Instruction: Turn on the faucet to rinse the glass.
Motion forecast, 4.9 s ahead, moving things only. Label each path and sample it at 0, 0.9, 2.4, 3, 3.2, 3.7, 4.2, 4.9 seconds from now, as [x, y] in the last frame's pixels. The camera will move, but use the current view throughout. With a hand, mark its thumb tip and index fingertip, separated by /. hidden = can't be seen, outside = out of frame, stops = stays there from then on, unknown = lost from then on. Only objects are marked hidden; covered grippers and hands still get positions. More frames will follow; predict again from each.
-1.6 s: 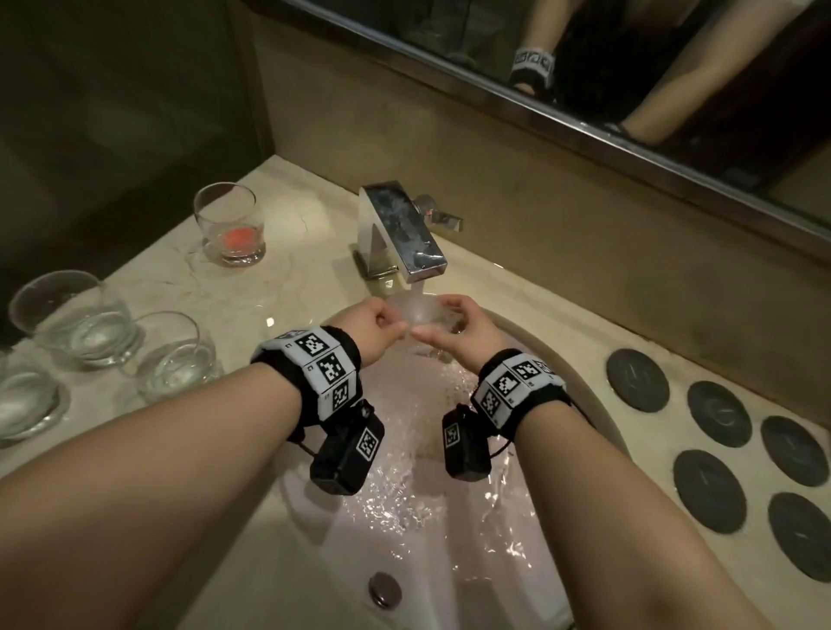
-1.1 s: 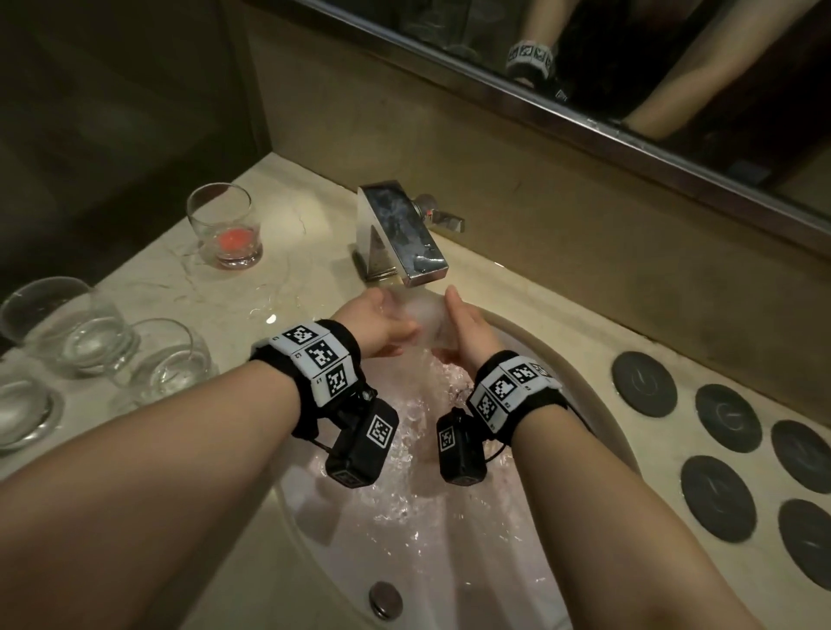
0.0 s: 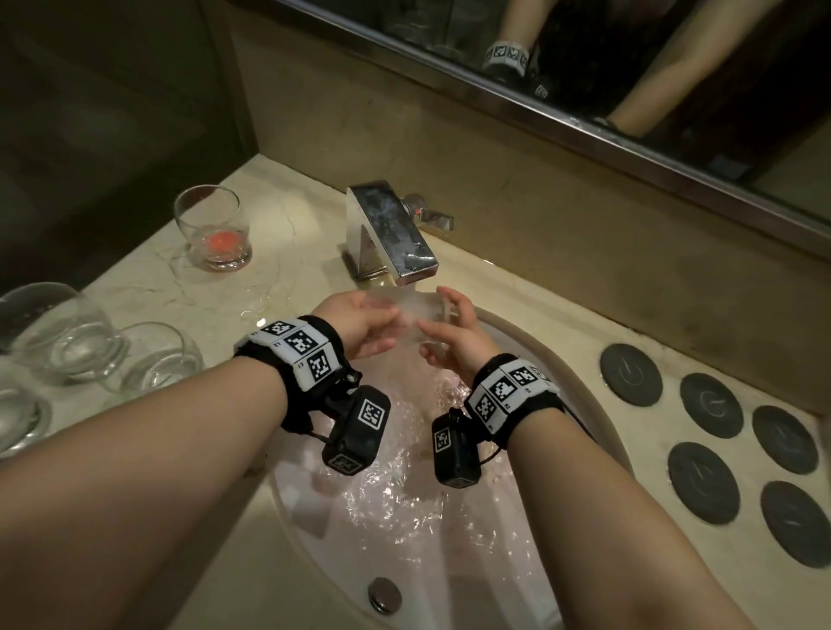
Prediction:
clear glass tumbler: [412, 316] [410, 316] [407, 314] [421, 315] [419, 312] [427, 315] [435, 353] [432, 383]
left hand: [398, 310]/[399, 304] [395, 306]/[398, 303] [374, 309]/[377, 321] [412, 330]/[405, 313] [412, 330]/[392, 288] [403, 339]/[380, 286] [394, 359]/[381, 321] [357, 452]/[352, 422]
right hand: [416, 322]/[434, 295] [409, 315]/[421, 299] [389, 331]/[426, 299] [397, 351]/[438, 300] [399, 350]/[434, 302] [409, 360]/[442, 307] [427, 401]/[452, 348] [442, 467]/[436, 371]

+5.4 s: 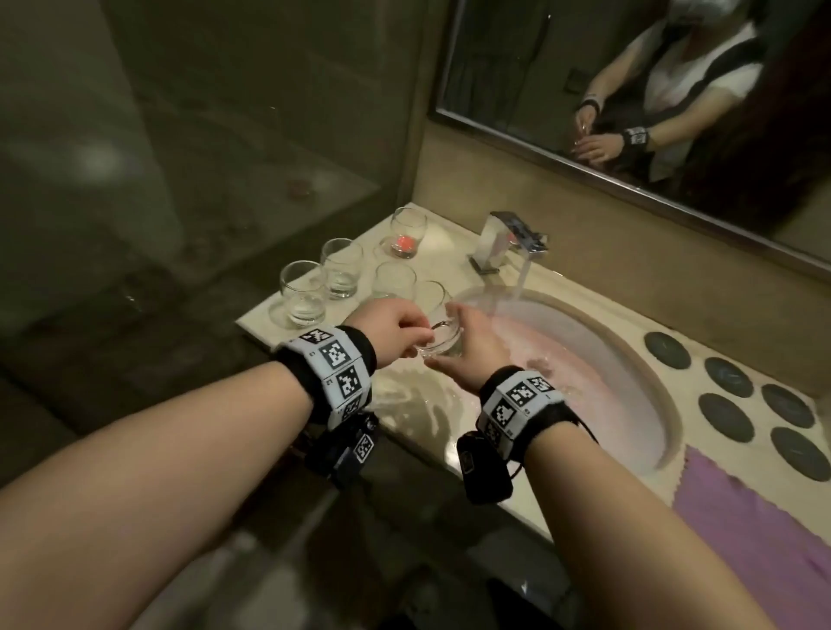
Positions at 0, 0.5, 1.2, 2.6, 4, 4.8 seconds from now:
clear glass tumbler: [436, 320] [356, 322] [352, 327] [335, 362] stops
clear glass tumbler: [406, 233] [406, 233] [406, 233] [409, 231] [524, 310] [525, 288]
left hand: [431, 331]/[431, 338] [366, 325]/[362, 329] [359, 321]/[358, 323] [408, 225]/[399, 228] [502, 285]/[501, 290] [490, 267]/[488, 271]
right hand: [418, 357]/[445, 303] [480, 330]/[499, 304] [455, 308]/[470, 287] [473, 273]/[480, 259] [557, 320]/[539, 283] [512, 301]/[541, 268]

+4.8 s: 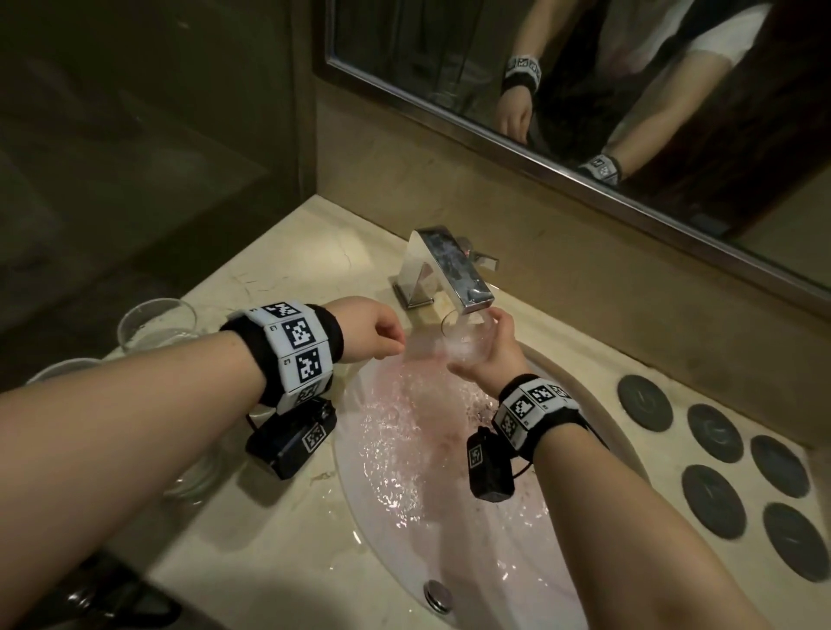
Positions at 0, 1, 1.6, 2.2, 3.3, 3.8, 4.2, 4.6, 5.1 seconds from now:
clear glass tumbler: [467, 336] [485, 356] [465, 337] [473, 340] [474, 346] [468, 338] [468, 335] [480, 349] [487, 356]
left hand: [405, 341]/[405, 340] [453, 339]/[450, 341] [428, 341]/[427, 341] [441, 332]/[438, 335] [435, 334]/[432, 337] [433, 336]/[430, 338] [440, 336]/[437, 337] [452, 339]/[447, 341] [458, 334]/[453, 338]
right hand: [447, 366]/[488, 310] [512, 377]/[501, 317] [449, 364]/[485, 312] [460, 371]/[490, 316] [465, 376]/[492, 320] [448, 370]/[483, 315] [447, 367]/[480, 312] [483, 382]/[491, 320] [519, 380]/[498, 325]

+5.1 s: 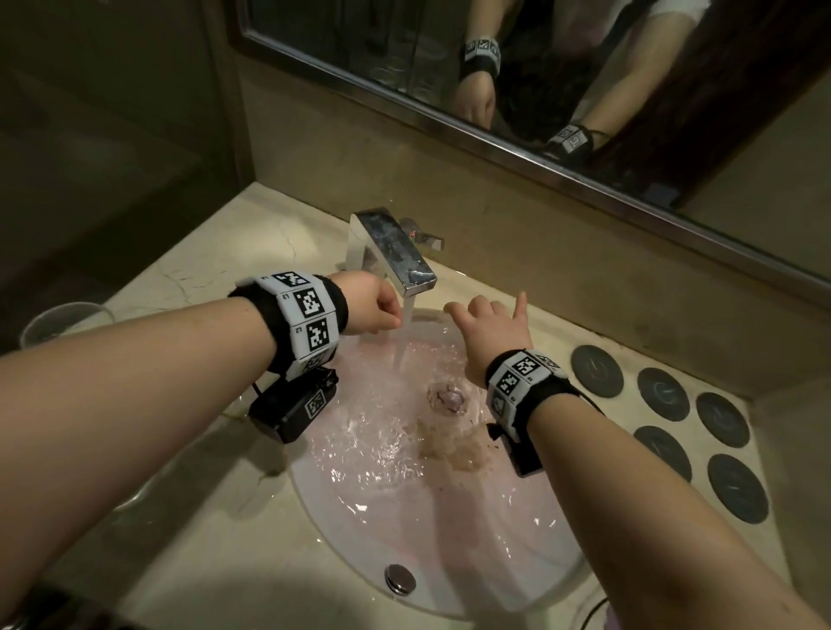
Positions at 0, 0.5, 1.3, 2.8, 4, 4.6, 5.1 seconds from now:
clear glass tumbler: [439, 338] [418, 320] [417, 335] [422, 334] [412, 321] stops
left hand: [401, 317]/[397, 321] [380, 316]/[377, 316] [383, 317]/[380, 319] [378, 320]/[373, 325] [392, 303]/[384, 311] [407, 304]/[393, 304] [398, 322]/[394, 321]
right hand: [471, 359]/[448, 305] [407, 349]/[433, 296] [426, 365]/[427, 301] [425, 365]/[432, 304] [414, 301]/[422, 298] [428, 299]/[420, 313] [406, 322]/[425, 310]

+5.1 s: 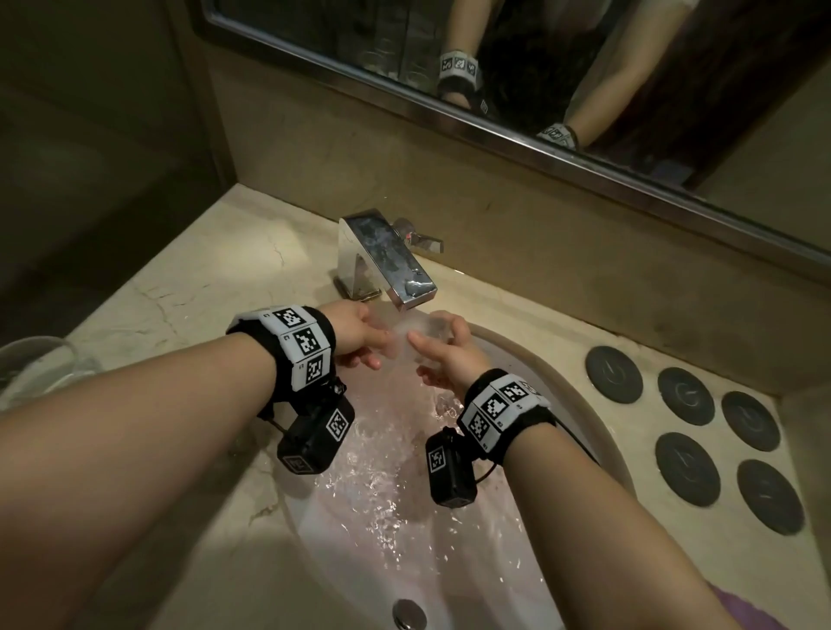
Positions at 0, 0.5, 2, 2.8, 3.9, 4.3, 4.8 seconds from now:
clear glass tumbler: [415, 334] [408, 334] [413, 338] [406, 335] [409, 348] [415, 346] [418, 356]
left hand: [396, 336]/[392, 335] [399, 328]/[384, 343] [380, 341]/[375, 339] [395, 315]/[388, 328] [405, 362]/[399, 367] [402, 346]/[409, 343] [377, 352]/[384, 349]
right hand: [405, 335]/[425, 319] [410, 341]/[432, 326] [411, 350]/[432, 310] [414, 312]/[423, 319] [384, 381]/[413, 323] [397, 375]/[427, 320] [404, 386]/[430, 332]

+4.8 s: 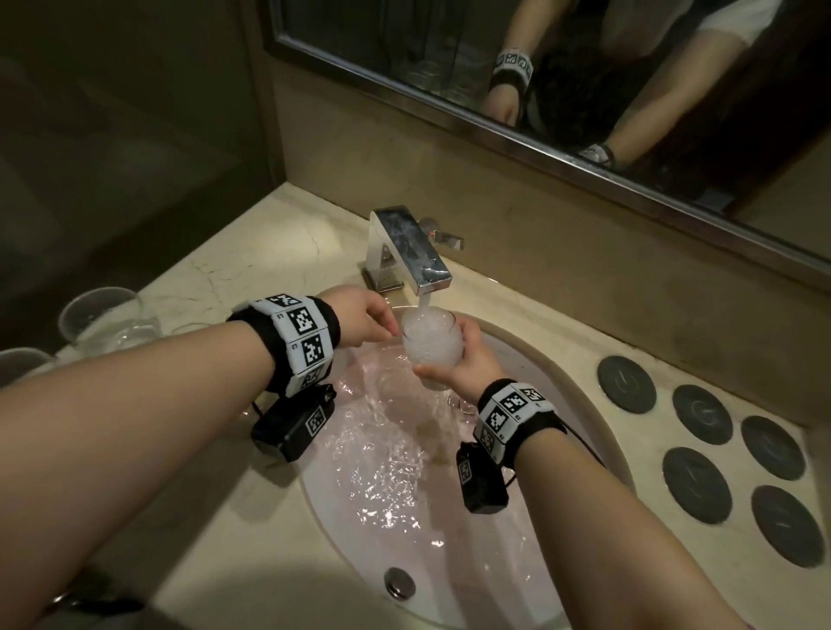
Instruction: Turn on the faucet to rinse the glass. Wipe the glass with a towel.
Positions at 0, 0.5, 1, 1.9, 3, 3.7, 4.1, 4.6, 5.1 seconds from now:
clear glass tumbler: [431, 342] [433, 378] [407, 428] [208, 459] [207, 467] stops
left hand: [392, 331]/[399, 330] [372, 365]/[376, 360] [246, 431]/[253, 428] [57, 407]/[65, 413] [340, 267]/[334, 273] [355, 307]/[360, 312] [332, 463]/[342, 460] [434, 599]/[444, 600] outside
right hand: [415, 369]/[445, 323] [436, 410]/[436, 334] [426, 466]/[413, 381] [182, 511]/[234, 408] [467, 256]/[462, 245] [487, 312]/[493, 270] [551, 479]/[560, 423] outside/[665, 619] outside

